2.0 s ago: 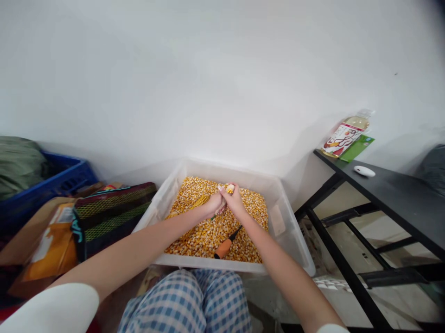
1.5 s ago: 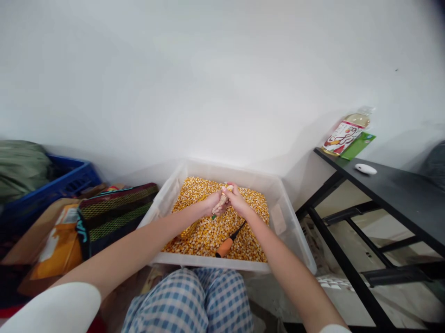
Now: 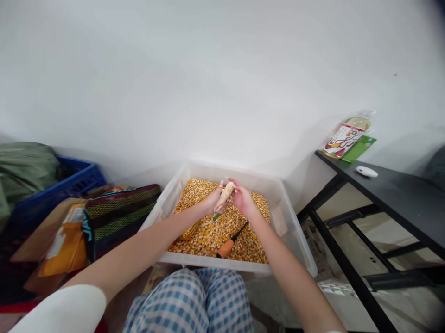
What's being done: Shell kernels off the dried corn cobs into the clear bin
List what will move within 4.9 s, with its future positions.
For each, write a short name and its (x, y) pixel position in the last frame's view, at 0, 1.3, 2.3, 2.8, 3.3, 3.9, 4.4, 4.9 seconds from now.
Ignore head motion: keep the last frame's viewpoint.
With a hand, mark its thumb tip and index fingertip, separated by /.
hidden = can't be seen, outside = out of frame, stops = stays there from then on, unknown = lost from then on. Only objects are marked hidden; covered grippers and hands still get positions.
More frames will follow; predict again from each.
pale stripped corn cob: (225, 195) (224, 188) (69, 245) outside hidden hidden hidden hidden
left hand: (224, 183)/(229, 200) (230, 193)/(224, 193) unknown
right hand: (234, 185)/(229, 182) (234, 185)/(230, 186) (221, 209)/(218, 194) (227, 233)/(232, 201) (216, 240)/(216, 230) (211, 242)/(210, 243) (209, 246)/(210, 251) (210, 249)/(209, 256)

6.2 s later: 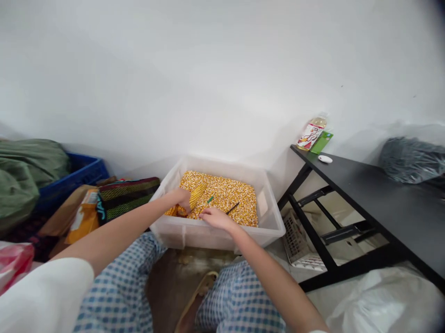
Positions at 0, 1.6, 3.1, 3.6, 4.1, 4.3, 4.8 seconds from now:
orange-handled screwdriver: (230, 211) (216, 216) (222, 171) (215, 168) (224, 189) (226, 194) hidden
yellow dried corn cob: (172, 210) hidden (197, 179) stops
small green shelling tool: (210, 200) (210, 200) (210, 200) (210, 200) (210, 200) (210, 200) (211, 184)
right hand: (201, 216)/(201, 221) (218, 224)/(214, 219) (230, 158)/(231, 161) (225, 159)/(225, 159) unknown

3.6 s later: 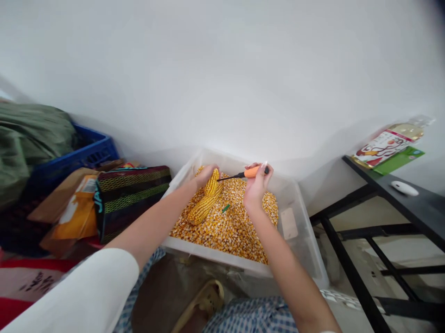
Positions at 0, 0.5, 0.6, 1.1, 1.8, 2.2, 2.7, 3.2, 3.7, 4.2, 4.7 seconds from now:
orange-handled screwdriver: (244, 174) (248, 201) (249, 206) hidden hidden hidden hidden hidden hidden hidden hidden
small green shelling tool: (226, 208) (226, 208) (226, 208) (230, 188) (227, 188) stops

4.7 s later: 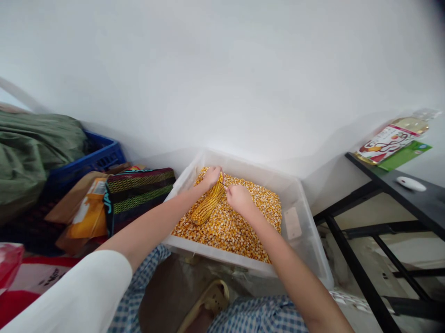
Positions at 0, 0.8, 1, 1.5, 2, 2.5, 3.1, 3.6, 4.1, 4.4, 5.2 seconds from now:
yellow dried corn cob: (216, 185) (219, 188) (219, 189) (223, 198) (219, 184) (218, 185) (224, 191) (225, 197) (226, 197) (219, 187) (218, 186)
small green shelling tool: (227, 189) (234, 189) (234, 190) (234, 189) (234, 188) (234, 188) hidden hidden hidden (240, 186) (234, 185)
left hand: (221, 168)/(226, 177) (225, 171)/(228, 183) (228, 173)/(230, 184) (237, 186)/(232, 195) (220, 168)/(228, 178) (223, 170)/(229, 181) (231, 175)/(233, 187) (234, 181)/(234, 191) (239, 186)/(234, 196) (225, 170)/(229, 182) (222, 169)/(227, 180)
right hand: (227, 188)/(229, 195) (229, 191)/(233, 200) (231, 193)/(238, 202) (237, 197)/(243, 204) (231, 189)/(234, 198) (232, 188)/(234, 197) (233, 193)/(239, 203) (236, 198)/(244, 205) (236, 201)/(244, 207) (237, 188)/(239, 196) (232, 186)/(236, 195)

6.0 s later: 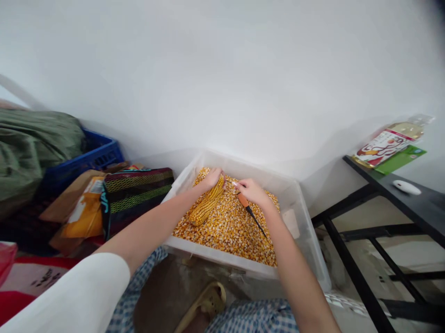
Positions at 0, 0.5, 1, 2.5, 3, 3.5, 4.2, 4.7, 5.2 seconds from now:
yellow dried corn cob: (218, 187) (217, 188) (218, 190) (219, 189) (225, 196) (226, 198) (222, 190) (219, 189) (225, 197)
left hand: (221, 170)/(227, 180) (221, 170)/(226, 181) (223, 172)/(226, 182) (223, 173)/(229, 185) (232, 182)/(233, 191) (235, 187)/(234, 194) (227, 174)/(230, 188) (225, 172)/(229, 185) (236, 186)/(234, 196)
right hand: (234, 184)/(236, 193) (233, 186)/(235, 195) (231, 187)/(234, 196) (231, 189)/(236, 199) (237, 194)/(242, 201) (238, 198)/(246, 205) (235, 193)/(239, 201) (234, 186)/(235, 195) (237, 199)/(241, 205)

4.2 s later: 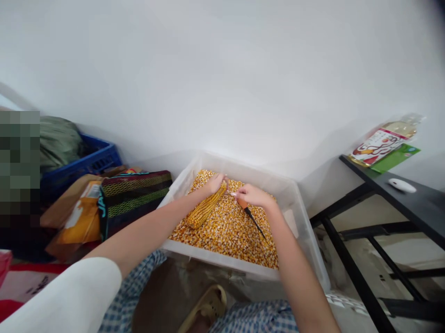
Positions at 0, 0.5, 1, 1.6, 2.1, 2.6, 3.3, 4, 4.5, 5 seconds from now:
left hand: (225, 176)/(228, 190) (222, 174)/(227, 186) (235, 188)/(232, 198) (224, 176)/(228, 188) (234, 187)/(231, 197) (225, 178)/(228, 190) (232, 186)/(231, 198) (223, 175)/(227, 188) (221, 175)/(226, 186) (216, 172)/(223, 183)
right hand: (233, 195)/(237, 203) (232, 188)/(234, 196) (235, 200)/(240, 207) (236, 188)/(237, 196) (239, 195)/(241, 203) (238, 189)/(239, 197) (240, 195)/(242, 203) (237, 187)/(238, 195) (231, 190)/(232, 198) (226, 193)/(231, 202)

